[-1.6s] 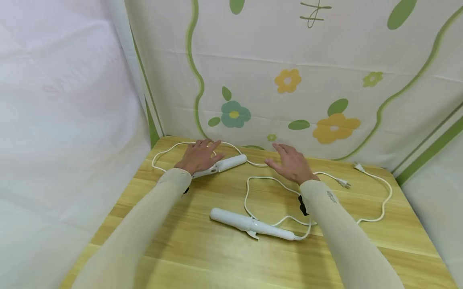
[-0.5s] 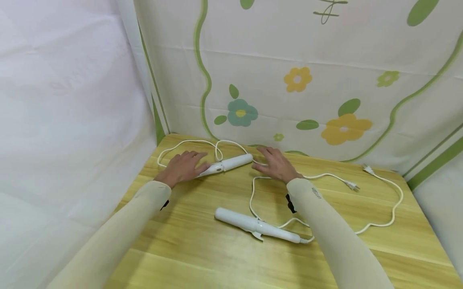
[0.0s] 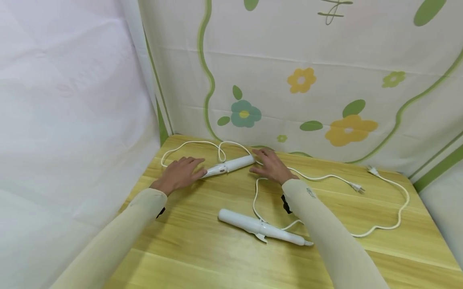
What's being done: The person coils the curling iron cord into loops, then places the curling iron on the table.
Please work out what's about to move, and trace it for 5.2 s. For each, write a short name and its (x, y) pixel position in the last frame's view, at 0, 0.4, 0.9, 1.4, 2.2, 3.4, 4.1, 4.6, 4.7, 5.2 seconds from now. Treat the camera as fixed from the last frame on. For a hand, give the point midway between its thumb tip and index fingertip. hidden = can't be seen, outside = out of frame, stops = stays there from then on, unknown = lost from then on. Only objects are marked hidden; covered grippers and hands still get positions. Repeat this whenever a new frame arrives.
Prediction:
white curling iron with power cord: (227, 167) (227, 167) (226, 167) (225, 169) (227, 172) (251, 179) (278, 193) (301, 197) (306, 197) (320, 194)
left hand: (204, 166) (202, 168) (199, 171) (198, 179) (195, 180) (210, 177) (234, 185) (243, 186) (240, 185) (233, 179)
right hand: (252, 161) (246, 161) (242, 164) (242, 165) (245, 170) (272, 181) (300, 200) (324, 204) (328, 204) (343, 203)

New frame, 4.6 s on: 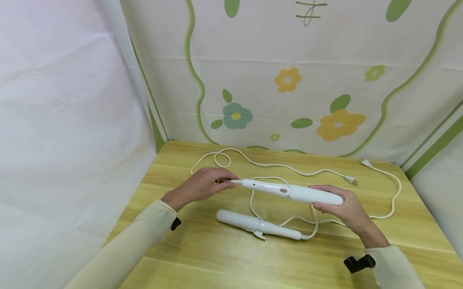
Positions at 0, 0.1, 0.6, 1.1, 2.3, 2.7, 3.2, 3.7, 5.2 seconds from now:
white curling iron with power cord: (292, 192) (297, 192) (310, 188) (314, 188) (298, 198) (288, 185) (290, 189) (288, 209) (288, 193)
left hand: (236, 186) (232, 184) (226, 179) (228, 188) (249, 189) (248, 189) (241, 192) (242, 188) (243, 196)
right hand: (315, 198) (319, 197) (333, 196) (338, 196) (321, 203) (314, 194) (314, 196) (313, 212) (312, 200)

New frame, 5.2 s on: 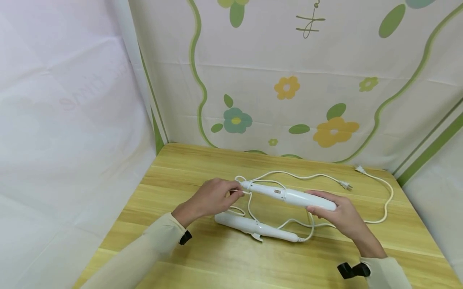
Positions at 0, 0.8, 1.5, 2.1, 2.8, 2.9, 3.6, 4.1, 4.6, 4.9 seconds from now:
white curling iron with power cord: (286, 195) (288, 207) (287, 190) (295, 177) (279, 203) (280, 208) (292, 195) (288, 187) (295, 181) (290, 187)
left hand: (243, 198) (248, 194) (252, 192) (250, 195) (242, 182) (241, 182) (248, 197) (253, 197) (252, 199) (249, 192)
right hand: (309, 203) (312, 210) (310, 196) (315, 188) (303, 208) (304, 210) (316, 200) (312, 195) (316, 190) (311, 195)

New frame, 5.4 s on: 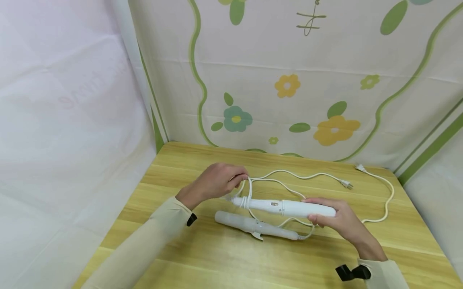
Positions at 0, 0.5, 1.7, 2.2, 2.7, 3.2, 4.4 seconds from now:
white curling iron with power cord: (283, 207) (291, 211) (290, 181) (284, 188) (275, 214) (287, 200) (292, 177)
left hand: (247, 181) (249, 193) (251, 198) (242, 186) (240, 186) (245, 198) (248, 196)
right hand: (308, 211) (316, 213) (312, 190) (306, 196) (301, 215) (313, 205) (312, 187)

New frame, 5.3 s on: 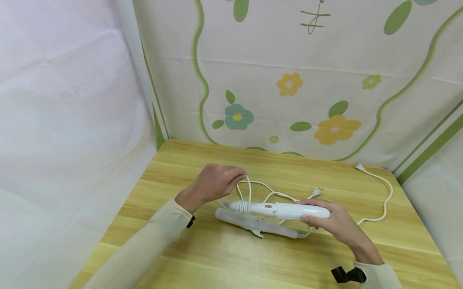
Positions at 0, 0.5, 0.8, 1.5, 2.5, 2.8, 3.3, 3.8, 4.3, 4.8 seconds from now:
white curling iron with power cord: (277, 210) (282, 213) (296, 195) (292, 184) (288, 191) (281, 207) (288, 212) (295, 187) (289, 185) (297, 179)
left hand: (244, 179) (247, 183) (250, 195) (254, 201) (250, 182) (250, 174) (254, 185) (253, 200) stops
right hand: (302, 212) (310, 213) (321, 201) (317, 193) (310, 198) (307, 211) (318, 214) (322, 196) (314, 194) (320, 188)

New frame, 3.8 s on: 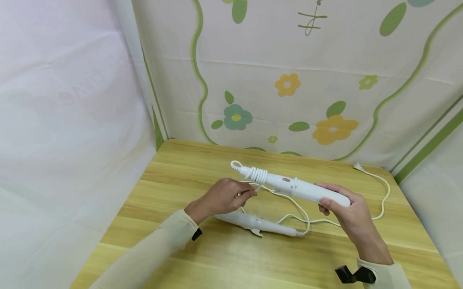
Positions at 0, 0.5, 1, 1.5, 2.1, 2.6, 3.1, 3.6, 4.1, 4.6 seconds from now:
white curling iron with power cord: (293, 186) (287, 184) (295, 178) (287, 192) (281, 216) (294, 185) (289, 182) (281, 196) (279, 216) (290, 207)
left hand: (252, 200) (252, 203) (251, 201) (250, 182) (248, 172) (249, 195) (251, 203) (248, 196) (253, 202) (261, 194)
right hand: (320, 195) (312, 193) (318, 187) (310, 199) (309, 216) (320, 194) (312, 192) (304, 203) (305, 217) (318, 209)

